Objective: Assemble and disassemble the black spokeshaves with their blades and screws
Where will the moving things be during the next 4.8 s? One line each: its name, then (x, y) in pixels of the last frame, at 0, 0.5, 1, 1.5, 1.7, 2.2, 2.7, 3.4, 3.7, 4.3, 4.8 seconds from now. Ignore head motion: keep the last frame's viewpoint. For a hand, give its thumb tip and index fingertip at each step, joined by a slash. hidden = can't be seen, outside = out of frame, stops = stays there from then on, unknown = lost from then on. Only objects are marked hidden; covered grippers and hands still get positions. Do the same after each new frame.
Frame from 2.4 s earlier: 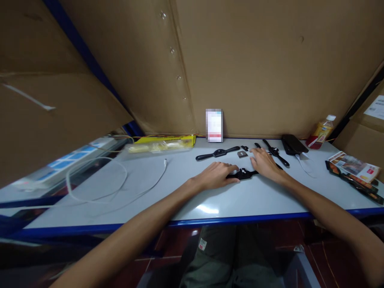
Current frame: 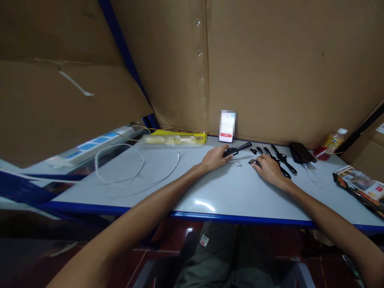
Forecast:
black spokeshave: (233, 151) (236, 174) (246, 178) stops
square metal blade: (253, 162) (255, 165) (252, 165) (246, 175) (246, 175) (245, 176) (246, 176) (246, 176) (246, 176) hidden hidden
small black cap plate: (253, 151) (253, 151) (253, 151) (253, 151) (253, 151) (253, 151) (253, 151) (256, 164) (256, 165) (246, 174) (246, 175)
left hand: (231, 156)/(229, 153) (233, 180)/(231, 176) (237, 180)/(239, 176) (233, 178)/(232, 180) (233, 177)/(232, 180) (236, 174)/(232, 175) (233, 167)/(239, 165) (232, 163)/(233, 166) (231, 163)/(233, 167) (232, 163)/(233, 167) (240, 161)/(239, 165)
right hand: (253, 164)/(255, 164) (256, 167)/(257, 165) (254, 163)/(254, 162) (248, 173)/(249, 174) (248, 173)/(248, 174) (249, 169)/(247, 172) (258, 160)/(253, 156) (259, 160)/(255, 159) (256, 166)/(256, 165) (248, 172)/(247, 174) (247, 167)/(246, 166)

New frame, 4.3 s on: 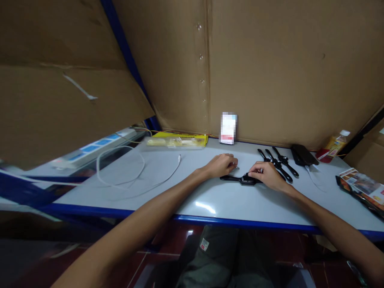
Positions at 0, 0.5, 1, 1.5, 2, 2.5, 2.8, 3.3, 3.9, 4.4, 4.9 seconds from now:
small silver screw: hidden (243, 165) (248, 170) (248, 168) (251, 167) (251, 171) (249, 172) (247, 174) stops
left hand: (233, 166)/(234, 169) (241, 163)/(240, 167) (246, 170)/(245, 175) (246, 169)/(246, 172) (243, 169)/(246, 170) (244, 188)/(235, 178) (249, 188)/(241, 178) stops
right hand: (249, 174)/(248, 177) (248, 169)/(247, 168) (247, 173)/(249, 178) (249, 169)/(248, 170) (251, 167)/(250, 168) (251, 170)/(251, 173) (250, 172)/(251, 175) stops

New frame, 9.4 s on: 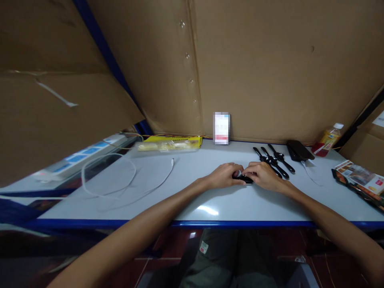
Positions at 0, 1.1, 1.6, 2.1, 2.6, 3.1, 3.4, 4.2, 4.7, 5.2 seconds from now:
right hand: (248, 173)/(241, 177) (244, 174)/(243, 178) (246, 173)/(244, 175) (246, 171)/(248, 175) (245, 173)/(241, 174) (245, 172)/(245, 175) (247, 170)/(248, 176) (251, 172)/(239, 175) (252, 173)/(249, 179) (252, 172)/(243, 175)

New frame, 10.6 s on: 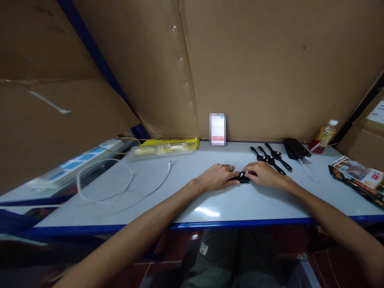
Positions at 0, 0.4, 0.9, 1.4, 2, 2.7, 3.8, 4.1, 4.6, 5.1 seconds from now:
black spokeshave: (242, 178) (239, 178) (235, 178) (237, 177) (248, 162) stops
black spokeshave: (277, 156) (277, 156) (277, 156) (277, 156) (277, 155) (277, 156) (242, 178) (242, 180) (237, 183) (236, 186)
left hand: (240, 182)/(235, 179) (240, 182)/(234, 180) (241, 181)/(236, 180) (240, 178)/(234, 176) (236, 174)/(235, 169) (236, 173)/(235, 169) (241, 178)/(235, 177) (240, 177)/(235, 177) (237, 181)/(230, 182) (239, 182)/(231, 183)
right hand: (247, 174)/(241, 175) (243, 176)/(243, 176) (242, 174)/(245, 176) (242, 172)/(245, 172) (281, 155)/(284, 155) (280, 161)/(280, 158) (250, 183)/(245, 180) (247, 182)/(245, 179) (246, 180)/(248, 179) (247, 177)/(245, 177)

